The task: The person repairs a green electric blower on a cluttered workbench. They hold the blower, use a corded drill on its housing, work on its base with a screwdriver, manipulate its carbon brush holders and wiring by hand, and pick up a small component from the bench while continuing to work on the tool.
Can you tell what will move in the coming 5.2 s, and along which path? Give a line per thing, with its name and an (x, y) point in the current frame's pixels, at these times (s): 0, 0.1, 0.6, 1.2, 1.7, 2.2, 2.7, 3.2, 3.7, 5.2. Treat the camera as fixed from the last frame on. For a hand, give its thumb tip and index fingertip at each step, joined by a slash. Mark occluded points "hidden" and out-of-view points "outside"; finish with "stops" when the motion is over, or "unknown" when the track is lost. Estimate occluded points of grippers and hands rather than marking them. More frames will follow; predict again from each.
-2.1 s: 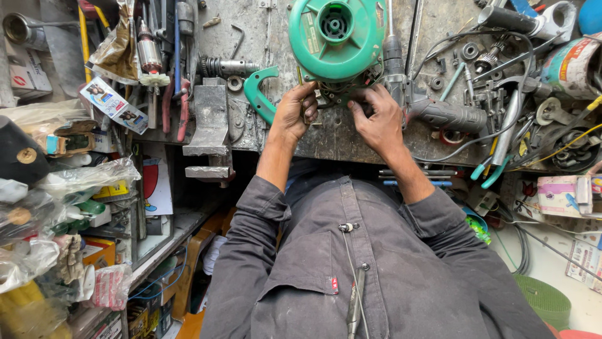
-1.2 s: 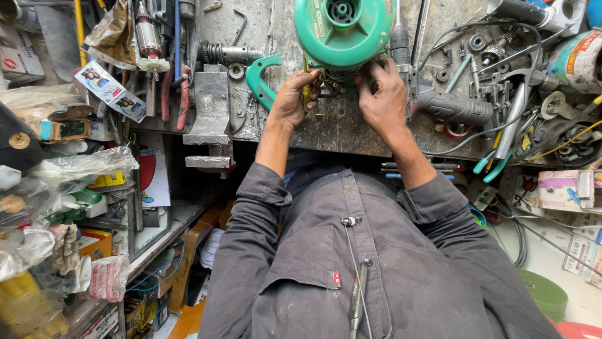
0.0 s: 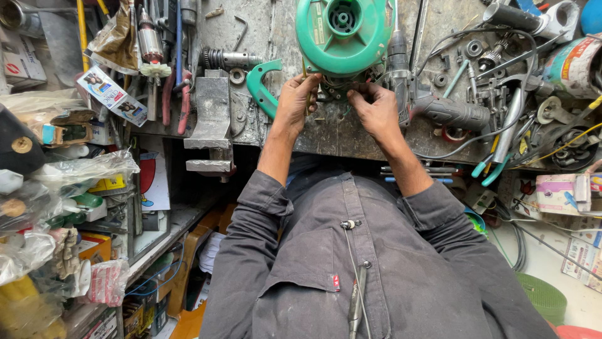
yellow screwdriver: (305, 75) (304, 75) (296, 75) (294, 88) (291, 99) stops
left hand: (319, 71)/(318, 76) (319, 72)/(318, 77) (317, 78)/(312, 72) (301, 98)/(299, 67) (333, 101)/(328, 78) (335, 102)/(328, 77) (332, 102)/(328, 76) (332, 102)/(327, 76) (331, 101)/(332, 85) (330, 100)/(331, 88)
right hand: (351, 92)/(352, 90) (349, 96)/(350, 92) (350, 107)/(352, 97) (352, 96)/(351, 87) (345, 93)/(351, 88) (348, 99)/(346, 88) (345, 91)/(347, 91) (345, 96)/(345, 90) (343, 94)/(344, 91) (338, 96)/(340, 91)

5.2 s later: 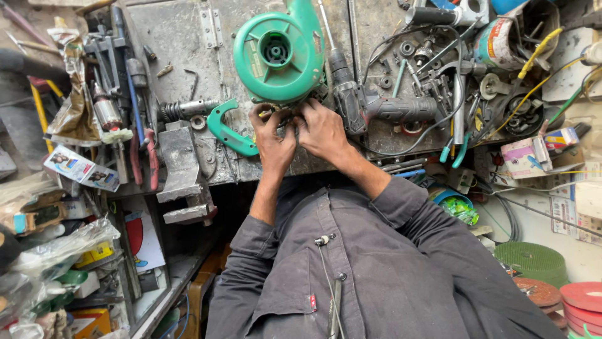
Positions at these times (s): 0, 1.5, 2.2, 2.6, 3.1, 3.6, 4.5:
green electric blower: (278, 59) (290, 47) (291, 42) (291, 43) stops
left hand: (291, 123)/(289, 112) (296, 108)/(293, 97) (299, 104)/(298, 96) (298, 104)/(297, 98) (296, 106)/(294, 100) (292, 112)/(288, 101) (122, 106)/(98, 106)
right hand: (297, 118)/(298, 113) (301, 98)/(307, 93) (305, 99)/(307, 93) (303, 100)/(306, 94) (300, 100)/(302, 94) (302, 105)/(301, 99) (299, 104)/(302, 100)

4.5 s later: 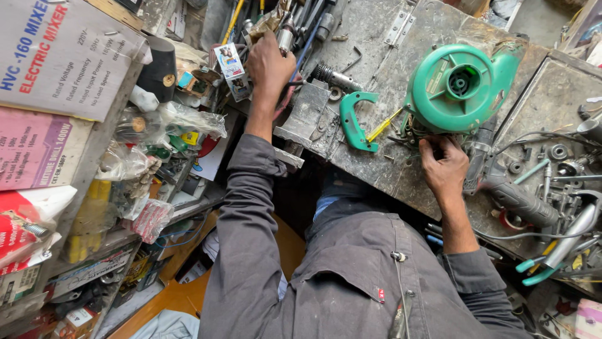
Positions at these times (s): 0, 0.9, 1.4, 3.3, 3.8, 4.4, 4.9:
motor armature with white fan: (284, 40) (269, 195) hidden hidden hidden hidden hidden
crumpled gold foil bag: (264, 24) (264, 24) (264, 24) (264, 24) (264, 24) (270, 26) (202, 37)
green electric blower: (455, 90) (465, 85) (471, 83) (459, 93) stops
left hand: (289, 49)/(273, 37) (263, 185)/(271, 191) (241, 186)/(248, 190) unknown
right hand: (423, 139)/(427, 136) (432, 139)/(434, 137) (437, 139)/(439, 137) (424, 141)/(431, 139) stops

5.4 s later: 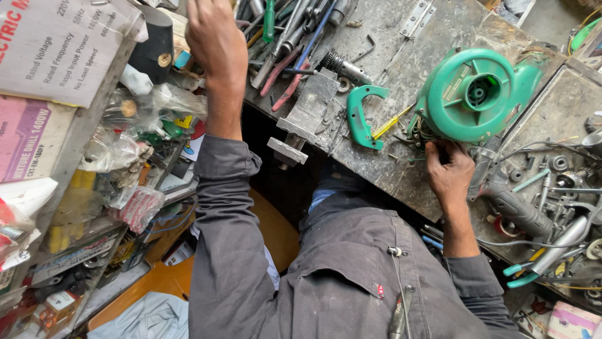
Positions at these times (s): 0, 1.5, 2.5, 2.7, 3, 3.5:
green electric blower: (469, 97) (463, 90) (468, 83) (472, 86) (481, 78) (486, 78)
left hand: (223, 3)/outside (260, 93)/(252, 80) (201, 208)/(191, 215) (205, 233)/(194, 237) (219, 249)/(205, 250) (183, 226)/(160, 223)
right hand: (430, 143)/(435, 140) (420, 142)/(427, 140) (426, 135)/(435, 137) (431, 135)/(437, 137) (437, 125)/(445, 125) (444, 119)/(455, 117)

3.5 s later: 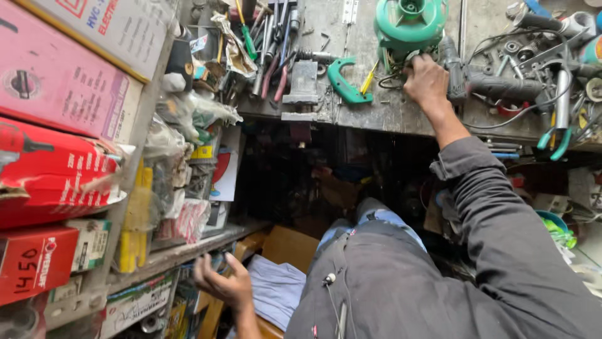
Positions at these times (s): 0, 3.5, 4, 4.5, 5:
small carbon brush: hidden hidden (306, 196) (373, 131) (405, 140)
green electric blower: (410, 21) (398, 43) (395, 43) (398, 44) (398, 55)
left hand: (229, 249)/(208, 251) (240, 278)/(238, 284) (300, 194)/(302, 195) (372, 130)/(371, 130) (384, 118)/(383, 112)
right hand: (401, 64)/(408, 60) (390, 92)/(395, 90) (391, 95)/(393, 91) (376, 136)/(373, 131) (403, 145)/(405, 140)

